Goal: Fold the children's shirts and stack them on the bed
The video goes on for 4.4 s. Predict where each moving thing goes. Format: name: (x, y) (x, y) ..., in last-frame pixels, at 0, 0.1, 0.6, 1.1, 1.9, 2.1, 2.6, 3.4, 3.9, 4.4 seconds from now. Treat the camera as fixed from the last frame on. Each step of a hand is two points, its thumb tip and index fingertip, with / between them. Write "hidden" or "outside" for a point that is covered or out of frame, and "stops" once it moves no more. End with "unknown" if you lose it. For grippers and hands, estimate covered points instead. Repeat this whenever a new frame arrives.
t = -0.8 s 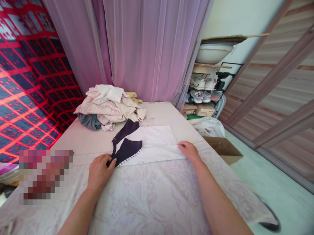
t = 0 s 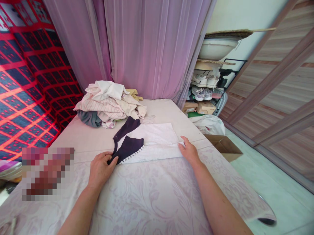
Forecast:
left hand: (117, 157)/(113, 164) (117, 157)/(112, 163) (131, 166)/(134, 162) (127, 161)/(129, 162) (113, 157)/(113, 158) (113, 158)/(114, 156) (132, 168)/(136, 157) (135, 171)/(139, 160) (135, 160)/(136, 150) (146, 157)/(145, 146)
right hand: (180, 144)/(181, 137) (181, 144)/(182, 136) (154, 153)/(152, 153) (145, 146)/(145, 147) (137, 141)/(138, 139) (147, 139)/(148, 139) (178, 143)/(178, 143) (169, 157)/(168, 147) unknown

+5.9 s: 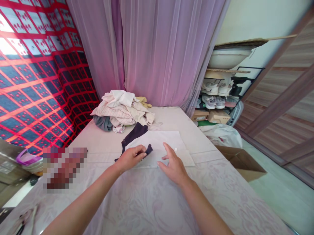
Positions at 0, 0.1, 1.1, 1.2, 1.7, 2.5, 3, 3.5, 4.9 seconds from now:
white children's shirt with navy sleeves: (154, 146) (154, 147) (141, 130) (142, 125) (154, 142) (152, 139) (151, 138) (148, 149) (148, 147)
left hand: (144, 153)/(145, 155) (146, 160)/(148, 158) (119, 105)/(120, 101) (127, 94)/(127, 89) (160, 139)/(161, 133) (135, 148)/(135, 151) (135, 157)/(138, 155) (116, 174)/(121, 175) (121, 156)/(119, 152)
right hand: (161, 161)/(161, 145) (151, 160)/(148, 152) (172, 125)/(168, 125) (176, 124)/(172, 125) (189, 154)/(189, 149) (183, 154)/(186, 145) (185, 155)/(179, 152) (189, 172)/(182, 172) (179, 152)/(180, 146)

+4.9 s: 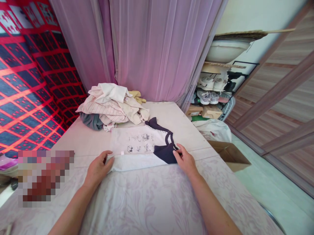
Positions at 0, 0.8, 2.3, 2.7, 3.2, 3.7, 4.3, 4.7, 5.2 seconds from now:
left hand: (113, 158)/(111, 154) (109, 162)/(108, 152) (104, 163)/(104, 159) (107, 163)/(107, 158) (99, 164)/(101, 158) (96, 155)/(92, 148) (113, 158)/(111, 159) (112, 152)/(109, 154) (109, 153)/(108, 152)
right hand: (175, 151)/(176, 145) (175, 146)/(176, 138) (178, 151)/(177, 144) (179, 151)/(178, 145) stops

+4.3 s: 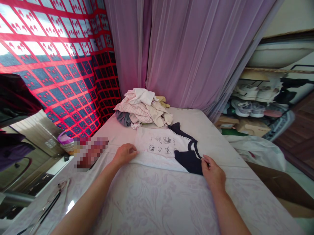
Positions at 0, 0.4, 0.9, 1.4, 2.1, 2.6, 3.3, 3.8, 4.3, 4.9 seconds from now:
left hand: (137, 151)/(135, 152) (137, 146)/(134, 147) (134, 146)/(133, 146) (141, 131)/(137, 135) (138, 129)/(137, 132) (136, 144)/(133, 147) (138, 149)/(135, 150) (137, 145)/(136, 145) (137, 145)/(136, 142) (137, 145)/(136, 141)
right hand: (203, 160)/(203, 156) (203, 160)/(202, 156) (205, 160)/(204, 156) (204, 160)/(203, 156) (203, 161)/(202, 156) (203, 159)/(203, 155) (197, 158)/(198, 160) (197, 152)/(196, 153) (193, 145)/(188, 143) (192, 149)/(187, 143)

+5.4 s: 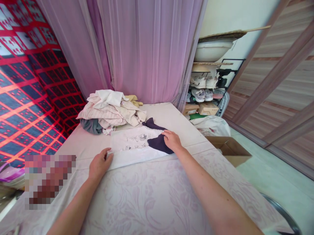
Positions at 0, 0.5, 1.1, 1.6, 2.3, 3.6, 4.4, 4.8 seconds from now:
left hand: (111, 154)/(110, 150) (111, 154)/(110, 151) (111, 154)/(110, 150) (110, 154)/(109, 150) (130, 166)/(129, 155) (130, 160)/(130, 149) (134, 166)/(133, 152) (131, 166)/(128, 153)
right hand: (164, 137)/(159, 134) (152, 140)/(150, 140) (151, 141)/(149, 138) (155, 145)/(155, 139) (159, 151)/(159, 142) (145, 164)/(143, 152) (146, 163)/(144, 151) (153, 161)/(153, 150)

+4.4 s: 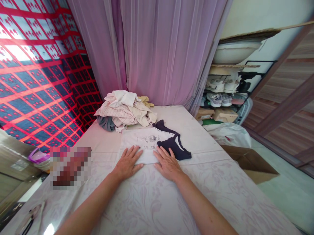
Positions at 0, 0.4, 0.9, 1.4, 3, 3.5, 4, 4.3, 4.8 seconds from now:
left hand: (142, 165)/(142, 151) (140, 164)/(137, 152) (134, 166)/(133, 155) (128, 153)/(130, 152) (121, 142)/(124, 142) (119, 143)/(125, 142) (161, 151)/(166, 144) (164, 146)/(165, 148) (169, 147)/(170, 149)
right hand: (154, 164)/(153, 152) (162, 163)/(161, 152) (173, 161)/(174, 152) (178, 153)/(175, 150) (175, 141)/(170, 141) (173, 149)/(168, 149) (176, 133)/(176, 134) (176, 135)/(175, 134) (178, 135)/(176, 134)

